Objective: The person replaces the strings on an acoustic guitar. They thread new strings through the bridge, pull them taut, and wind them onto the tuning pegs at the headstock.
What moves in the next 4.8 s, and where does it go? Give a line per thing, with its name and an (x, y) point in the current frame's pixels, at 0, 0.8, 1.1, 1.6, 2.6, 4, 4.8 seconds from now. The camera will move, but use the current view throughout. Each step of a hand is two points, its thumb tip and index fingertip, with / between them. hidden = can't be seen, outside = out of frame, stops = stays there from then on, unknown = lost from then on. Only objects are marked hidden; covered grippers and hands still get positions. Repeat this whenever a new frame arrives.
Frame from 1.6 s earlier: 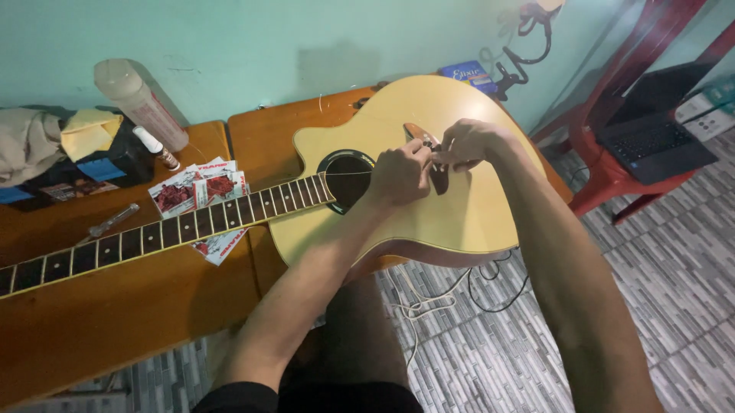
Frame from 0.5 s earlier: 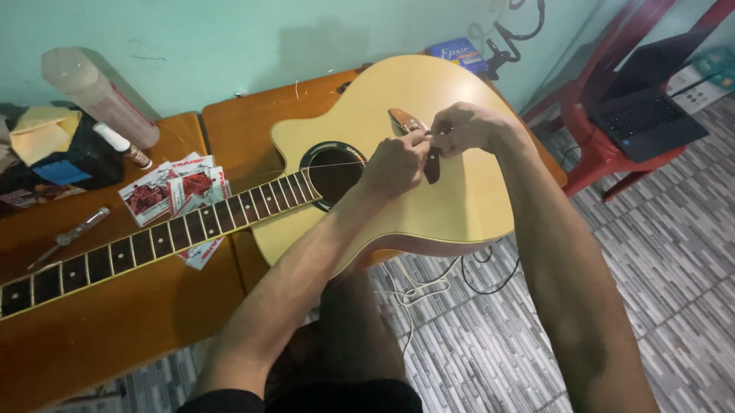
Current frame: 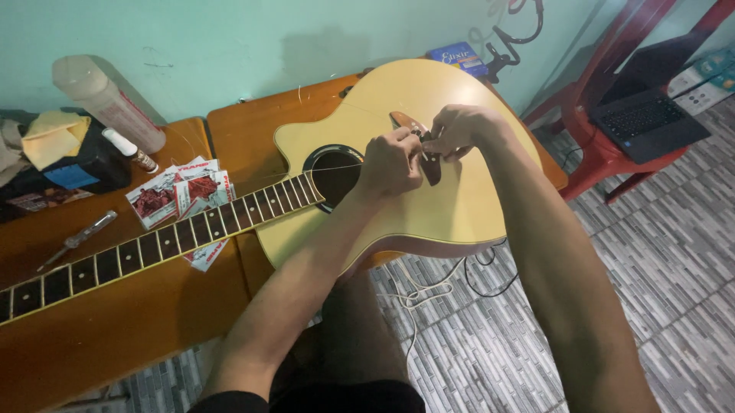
acoustic guitar: (305, 189) (305, 189) (305, 189) (305, 189) (303, 188) (330, 183) (307, 196)
thin metal guitar string: (339, 168) (339, 162) (329, 168) (377, 164) (183, 234) (236, 202) (177, 223)
left hand: (416, 154)/(414, 158) (422, 146)/(425, 141) (412, 151)/(408, 156) (355, 194)/(369, 195) (138, 257)/(131, 246) outside outside
right hand: (427, 151)/(433, 144) (434, 150)/(435, 144) (441, 150)/(435, 139) (424, 173)/(421, 144) (228, 243)/(205, 203) (252, 227)/(229, 201) (186, 240)/(177, 219)

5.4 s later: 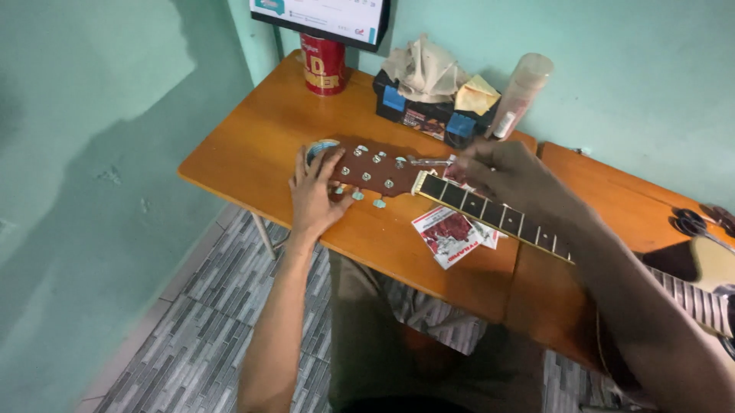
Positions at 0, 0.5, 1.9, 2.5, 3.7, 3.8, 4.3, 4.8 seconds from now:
acoustic guitar: (701, 305) (683, 300) (690, 302) stops
thin metal guitar string: (454, 170) (407, 142) (453, 200) (411, 174) (423, 195) (421, 200) (550, 257) (642, 285)
left hand: (356, 194)/(344, 152) (351, 200)/(342, 150) (442, 207)/(435, 195) (399, 188)/(402, 194) (413, 199)/(412, 182) (405, 200)/(403, 189) (364, 179)/(360, 168) (629, 294)/(638, 258)
right hand: (462, 158)/(459, 177) (403, 143)/(405, 147) (408, 234)/(419, 238) (439, 185)/(432, 145) (429, 221)/(425, 210) (424, 223)/(421, 211) (655, 304)/(636, 292) (679, 292)/(669, 291)

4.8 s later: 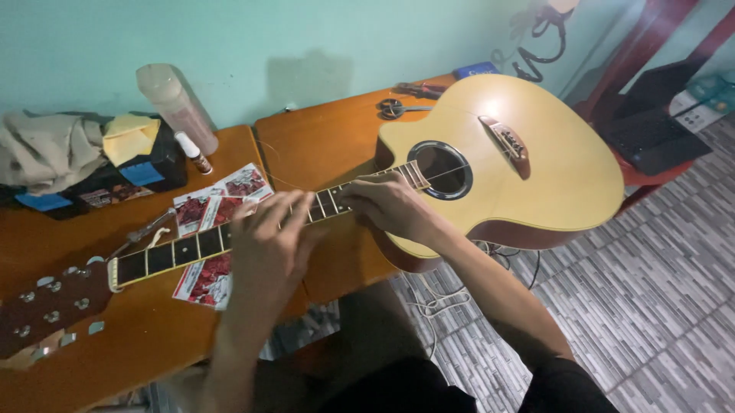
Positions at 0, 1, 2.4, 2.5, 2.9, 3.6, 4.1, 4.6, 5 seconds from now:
thin metal guitar string: (325, 215) (352, 235) (274, 200) (269, 200) (205, 208) (119, 251) (86, 259) (60, 278) (56, 298)
left hand: (324, 228)/(311, 196) (312, 262)/(323, 251) (248, 263)/(256, 255) (238, 250)/(246, 243) (201, 224)/(208, 217) (69, 276)/(88, 269) (63, 298)/(65, 285) (25, 317)/(16, 291) (49, 317)/(25, 296)
right hand: (345, 202)/(342, 204) (545, 147)/(506, 146) (292, 147)/(301, 157) (286, 167)/(298, 166) (222, 221)/(204, 205) (172, 229)/(167, 229) (125, 239)/(114, 244) (102, 258)/(95, 258) (78, 285)/(72, 280)

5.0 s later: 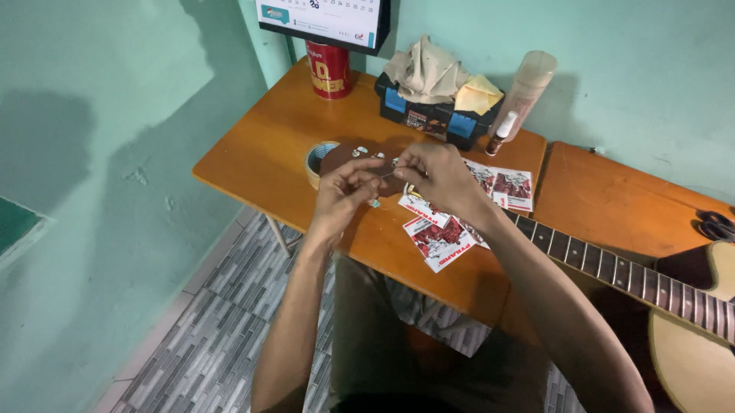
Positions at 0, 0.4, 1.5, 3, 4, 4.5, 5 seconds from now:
left hand: (378, 183)/(380, 160) (371, 180)/(366, 160) (387, 191)/(381, 149) (379, 204)/(369, 176) (383, 206)/(377, 187) stops
right hand: (399, 175)/(400, 170) (408, 174)/(407, 169) (385, 173)/(382, 177) (405, 159)/(398, 172) (387, 160)/(383, 175) (379, 165)/(371, 181) (385, 172)/(371, 165)

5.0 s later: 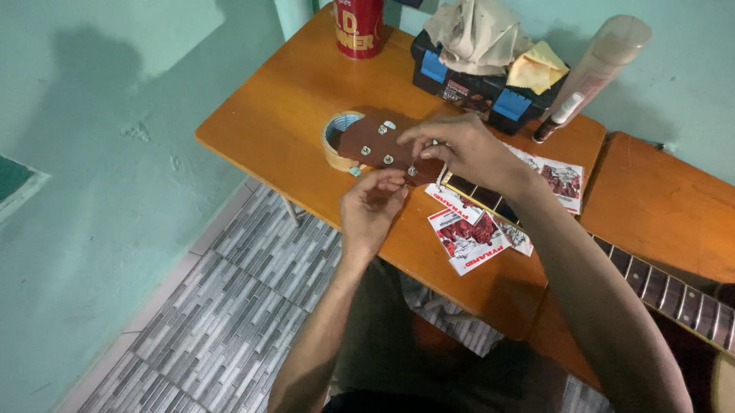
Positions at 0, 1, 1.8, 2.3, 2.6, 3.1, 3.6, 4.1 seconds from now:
thin metal guitar string: (413, 161) (411, 160) (418, 155) (411, 163) (414, 161) (415, 162) (434, 163) (435, 164)
left hand: (408, 193)/(405, 173) (408, 184)/(408, 169) (407, 179)/(423, 183) (435, 204)/(445, 205) (451, 217)/(459, 218) (424, 198)/(435, 199) (417, 175)/(420, 174) (416, 178)/(418, 179)
right hand: (416, 157)/(400, 147) (399, 145)/(393, 132) (422, 139)/(416, 121) (413, 151)/(411, 139) (425, 162)/(419, 147) (430, 162)/(422, 158) (458, 178)/(455, 169) (463, 181)/(458, 175)

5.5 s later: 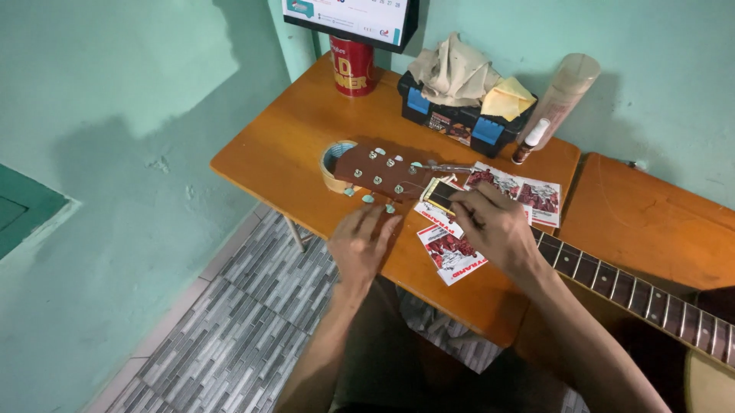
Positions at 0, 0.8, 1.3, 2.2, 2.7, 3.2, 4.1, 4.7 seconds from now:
thin metal guitar string: (420, 189) (448, 209) stops
left hand: (397, 217)/(384, 210) (394, 210)/(384, 213) (387, 208)/(384, 224) (392, 214)/(382, 202) (385, 204)/(393, 226) (378, 207)/(396, 222) (377, 203)/(390, 215) (373, 205)/(390, 220)
right hand: (454, 207)/(450, 205) (484, 234)/(478, 233) (488, 230)/(482, 228) (489, 233)/(470, 220) (489, 230)/(470, 218) (491, 229)/(472, 221) (488, 229)/(470, 217) (485, 234)/(468, 218)

